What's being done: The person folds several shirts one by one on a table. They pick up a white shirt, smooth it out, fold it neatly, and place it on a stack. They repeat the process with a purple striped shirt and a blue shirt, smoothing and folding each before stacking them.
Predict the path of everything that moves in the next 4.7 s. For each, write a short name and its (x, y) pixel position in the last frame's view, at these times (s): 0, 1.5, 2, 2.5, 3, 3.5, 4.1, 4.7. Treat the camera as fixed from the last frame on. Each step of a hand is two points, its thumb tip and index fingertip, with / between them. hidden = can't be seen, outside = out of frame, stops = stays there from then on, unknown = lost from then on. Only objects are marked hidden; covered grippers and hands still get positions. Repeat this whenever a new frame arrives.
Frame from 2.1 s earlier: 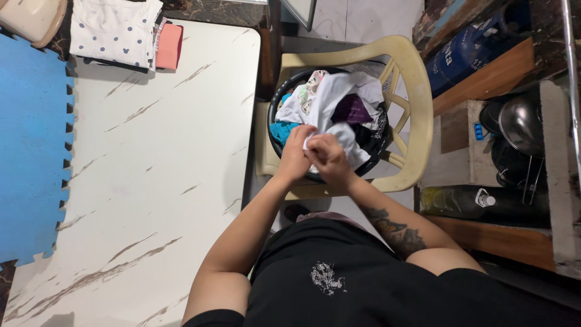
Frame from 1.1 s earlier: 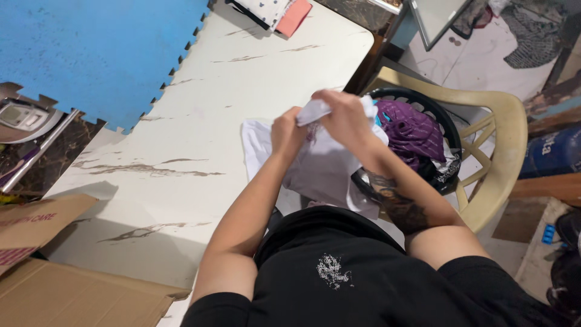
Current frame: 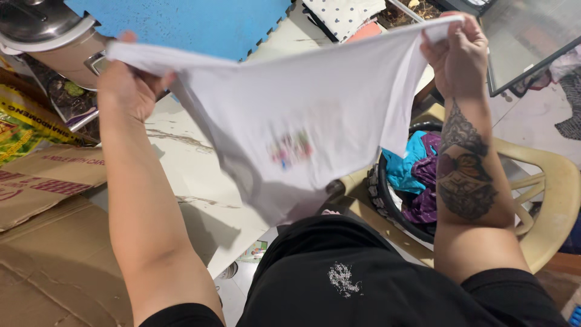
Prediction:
white T-shirt with cartoon print: (295, 118) (281, 112) (281, 115) (267, 98) (263, 126) (269, 155) (271, 157) (271, 161)
left hand: (122, 47)/(133, 31) (215, 145)/(205, 146) (208, 166)/(201, 173) (145, 95)/(137, 83) (101, 86)/(67, 69) (147, 143)/(134, 139) (165, 143)/(154, 138) (172, 149)/(163, 145)
right hand: (458, 12)/(447, 12) (357, 116)/(365, 116) (363, 119)/(371, 114) (391, 87)/(390, 74) (396, 83)/(402, 74) (373, 121)/(372, 118) (357, 138)/(371, 135) (353, 154)/(357, 155)

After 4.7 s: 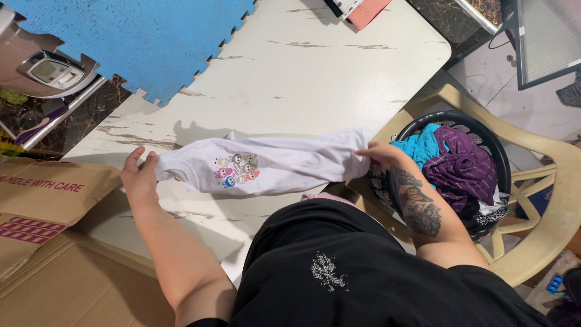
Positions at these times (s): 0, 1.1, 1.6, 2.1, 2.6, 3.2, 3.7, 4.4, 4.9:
white T-shirt with cartoon print: (268, 163) (271, 129) (272, 56) (293, 57) (290, 103) (294, 105) (292, 110) (292, 104) (298, 99)
left hand: (155, 155)/(144, 150) (79, 130)/(39, 117) (26, 14)/outside (160, 104)/(140, 97) (195, 175)/(181, 166) (277, 146)/(275, 131) (266, 146)/(249, 129) (254, 147)/(245, 132) (240, 146)/(216, 135)
right hand: (358, 153)/(361, 153) (450, 68)/(448, 68) outside (446, 48)/(451, 41) (394, 117)/(402, 105) (303, 141)/(297, 126) (328, 115)/(333, 98) (264, 149)/(251, 133) (238, 118)/(226, 108)

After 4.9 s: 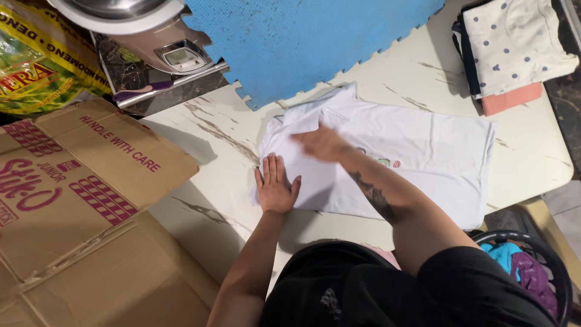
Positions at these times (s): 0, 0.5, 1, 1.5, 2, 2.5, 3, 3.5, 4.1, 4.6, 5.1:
white T-shirt with cartoon print: (381, 159) (376, 153) (376, 156) (376, 156) (369, 159) (376, 167) (379, 170) (381, 160) (383, 163) (381, 158) (382, 169)
left hand: (298, 179)/(277, 158) (305, 183)/(275, 156) (306, 184)/(275, 157) (298, 181)/(274, 158) (276, 160)/(268, 159) (268, 180)/(260, 168) (313, 197)/(298, 168) (307, 193)/(288, 169) (348, 156)/(338, 131) (301, 106)/(292, 106) (293, 147)/(283, 134)
right hand: (307, 149)/(299, 133) (318, 126)/(315, 107) (311, 121)/(311, 104) (314, 126)/(309, 114) (311, 180)/(303, 172) (311, 197)/(306, 191) (375, 196)/(388, 173) (495, 197)/(506, 202) (432, 139)/(443, 120) (490, 128)/(493, 119) (493, 174)/(492, 170)

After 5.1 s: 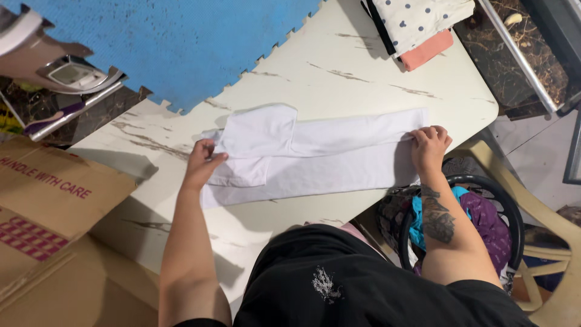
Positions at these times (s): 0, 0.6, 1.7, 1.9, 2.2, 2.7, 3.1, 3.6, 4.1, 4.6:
white T-shirt with cartoon print: (313, 156) (314, 159) (314, 163) (313, 164) (313, 166) (317, 168) (301, 165) (318, 166) (315, 161) (313, 159)
left hand: (224, 153)/(212, 142) (217, 175)/(206, 158) (306, 141)/(301, 135) (302, 140)/(300, 132) (305, 140)/(301, 135) (303, 142)/(299, 136) (339, 172)/(337, 146) (275, 146)/(268, 136) (238, 203)/(243, 199) (220, 135)/(208, 132)
right hand: (415, 138)/(412, 135) (419, 154)/(416, 153) (415, 131)/(423, 126) (413, 128)/(422, 124) (400, 134)/(404, 125) (422, 127)/(425, 122) (381, 144)/(394, 126) (349, 151)/(360, 133) (317, 159)/(319, 144) (316, 139)/(327, 121)

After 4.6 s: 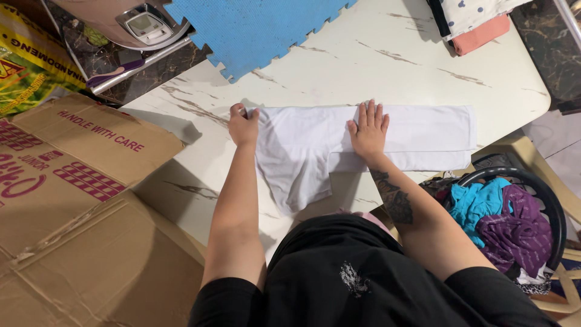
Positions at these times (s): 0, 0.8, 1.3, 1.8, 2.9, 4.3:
white T-shirt with cartoon print: (345, 141) (344, 141) (343, 142) (349, 139) (358, 143) (338, 137)
left hand: (255, 110)/(244, 106) (278, 122)/(259, 104) (261, 124)/(244, 107) (272, 183)/(277, 178) (302, 145)/(286, 125) (350, 136)/(350, 128)
right hand: (350, 121)/(363, 103) (351, 122)/(366, 103) (350, 127)/(363, 106) (325, 179)/(323, 176) (313, 148)/(313, 127) (439, 132)/(449, 127)

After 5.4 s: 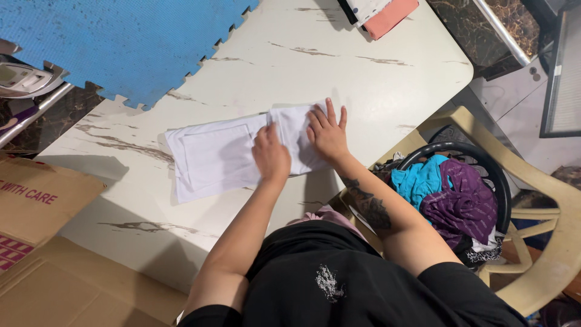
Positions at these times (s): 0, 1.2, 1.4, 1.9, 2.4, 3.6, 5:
white T-shirt with cartoon print: (250, 150) (265, 146) (289, 138) (270, 144) (266, 147) (282, 157) (286, 152)
left hand: (281, 144)/(276, 125) (263, 149)/(247, 128) (236, 146)/(234, 141) (241, 143)/(252, 144) (239, 151)/(227, 146) (274, 183)/(265, 166) (279, 194)/(270, 190)
right hand: (308, 129)/(309, 111) (335, 138)/(338, 133) (362, 124)/(363, 117) (271, 168)/(271, 156) (300, 146)/(300, 141) (307, 151)/(316, 144) (325, 169)/(331, 168)

